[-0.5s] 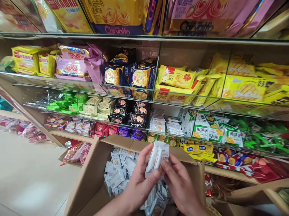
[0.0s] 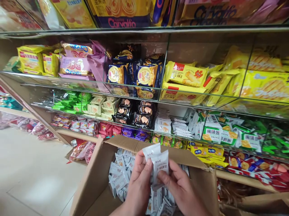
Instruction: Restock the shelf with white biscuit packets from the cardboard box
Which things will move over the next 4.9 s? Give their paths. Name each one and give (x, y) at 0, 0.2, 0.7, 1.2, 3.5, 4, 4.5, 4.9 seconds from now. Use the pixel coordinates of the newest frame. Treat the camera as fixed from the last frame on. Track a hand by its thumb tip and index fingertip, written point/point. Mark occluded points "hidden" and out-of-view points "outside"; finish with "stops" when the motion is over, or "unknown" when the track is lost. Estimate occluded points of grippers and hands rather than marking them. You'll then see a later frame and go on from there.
small bunch of white biscuit packets: (157, 162) (168, 144) (161, 124) (160, 123) (163, 123) stops
white biscuit packet: hidden hidden hidden hidden hidden (181, 119) (165, 160) (163, 170)
left hand: (149, 160)/(148, 152) (149, 163)/(146, 148) (119, 140)/(122, 136) (119, 141)/(123, 138) (117, 142)/(121, 139) (122, 142)/(125, 138) (161, 160)/(156, 147) (142, 162)/(141, 169)
right hand: (159, 174)/(155, 157) (171, 151)/(167, 139) (164, 131)/(163, 128) (163, 132)/(162, 125) (171, 121)/(173, 120) (182, 116)/(180, 114) (176, 152)/(172, 154) (170, 168)/(163, 156)

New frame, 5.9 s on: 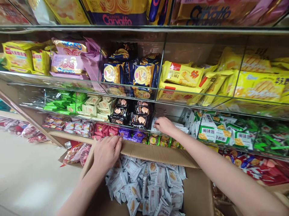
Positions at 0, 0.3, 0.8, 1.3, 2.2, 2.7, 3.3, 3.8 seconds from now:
white biscuit packet: hidden hidden hidden (175, 128) (160, 149) (159, 157) (165, 146) (178, 120)
white biscuit packet: hidden hidden hidden hidden (160, 155) (159, 162) (164, 148) (154, 135)
left hand: (121, 139)/(120, 143) (121, 140)/(119, 142) (121, 140)/(119, 142) (122, 140)/(119, 143) (162, 154)/(155, 134) (161, 163)/(154, 152) (162, 135)/(161, 134) (152, 134)/(149, 131)
right hand: (154, 125)/(155, 127) (152, 126)/(153, 127) (177, 132)/(173, 125) (176, 130)/(172, 125) (166, 147)/(166, 134) (166, 163)/(165, 146) (170, 146)/(173, 139) (183, 122)/(184, 119)

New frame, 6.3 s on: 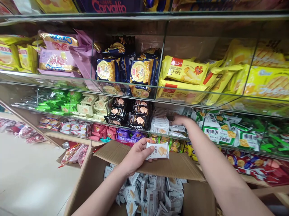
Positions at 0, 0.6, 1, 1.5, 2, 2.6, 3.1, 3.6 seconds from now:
white biscuit packet: hidden (178, 113) (173, 124) (159, 137) (174, 115) (173, 115) stops
white biscuit packet: (158, 151) (159, 155) (156, 166) (154, 159) (158, 167) stops
left hand: (156, 146)/(153, 145) (157, 145)/(154, 148) (158, 144)/(158, 143) (156, 142)/(153, 146) (159, 148)/(156, 152) stops
right hand: (169, 124)/(169, 119) (174, 103)/(172, 105) (177, 117)/(173, 116) (163, 137)/(160, 134) (175, 114)/(175, 113) unknown

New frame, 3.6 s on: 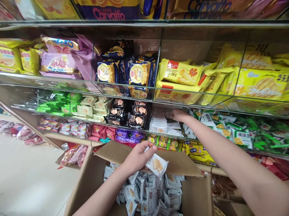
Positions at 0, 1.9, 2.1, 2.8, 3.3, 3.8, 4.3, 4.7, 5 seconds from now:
white biscuit packet: (157, 164) (152, 162) (154, 160) (155, 158) (153, 150) (155, 150) (174, 116) (170, 115) (170, 114)
left hand: (157, 147)/(154, 151) (155, 147)/(152, 152) (155, 147)/(152, 152) (154, 144)/(152, 150) (152, 143)/(151, 142) (151, 145)/(151, 144) (153, 147)/(152, 146) (153, 149)/(152, 150) (155, 149)/(154, 150)
right hand: (171, 118)/(172, 116) (169, 121)/(170, 113) (170, 118)/(174, 110) (169, 117)/(176, 111) (165, 131)/(164, 129) (163, 145)/(160, 144) (180, 117)/(179, 113) (169, 116)/(174, 113) unknown

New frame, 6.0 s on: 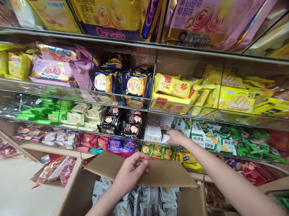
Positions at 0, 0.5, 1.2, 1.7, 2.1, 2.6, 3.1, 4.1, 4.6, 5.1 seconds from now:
white biscuit packet: (166, 138) (152, 163) (145, 163) (149, 165) (170, 129) (165, 128) (164, 124) (166, 126) (168, 129) (168, 129)
left hand: (150, 160)/(149, 161) (146, 153)/(151, 147) (146, 158)/(140, 147) (145, 157)/(141, 149) (145, 157)/(143, 152) (146, 159)/(145, 158) (148, 160)/(147, 159) (149, 159)/(147, 158) outside/(110, 198) outside/(115, 214)
right hand: (167, 143)/(166, 138) (157, 162)/(158, 153) (155, 159)/(155, 159) (158, 158)/(155, 153) (177, 129)/(175, 126) (166, 132)/(168, 127) (165, 130)/(169, 121) (163, 126)/(166, 121) (151, 213)/(147, 191) (152, 201)/(146, 180)

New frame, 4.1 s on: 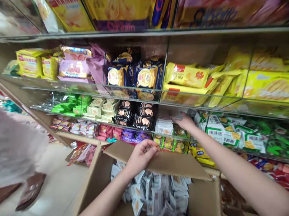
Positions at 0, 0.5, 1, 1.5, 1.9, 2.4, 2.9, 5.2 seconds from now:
white biscuit packet: hidden hidden hidden (160, 188) (155, 192) (167, 197) outside (177, 117)
white biscuit packet: hidden hidden hidden hidden (152, 201) outside hidden hidden
left hand: (159, 147)/(157, 146) (120, 205)/(124, 178) outside/(130, 191) (141, 195)/(141, 181) (156, 201)/(151, 184) outside/(159, 204) unknown
right hand: (174, 118)/(177, 113) (161, 194)/(157, 176) (162, 185)/(157, 167) (157, 186)/(159, 178) (163, 192)/(163, 181) (174, 205)/(173, 192) outside (174, 123)/(182, 115)

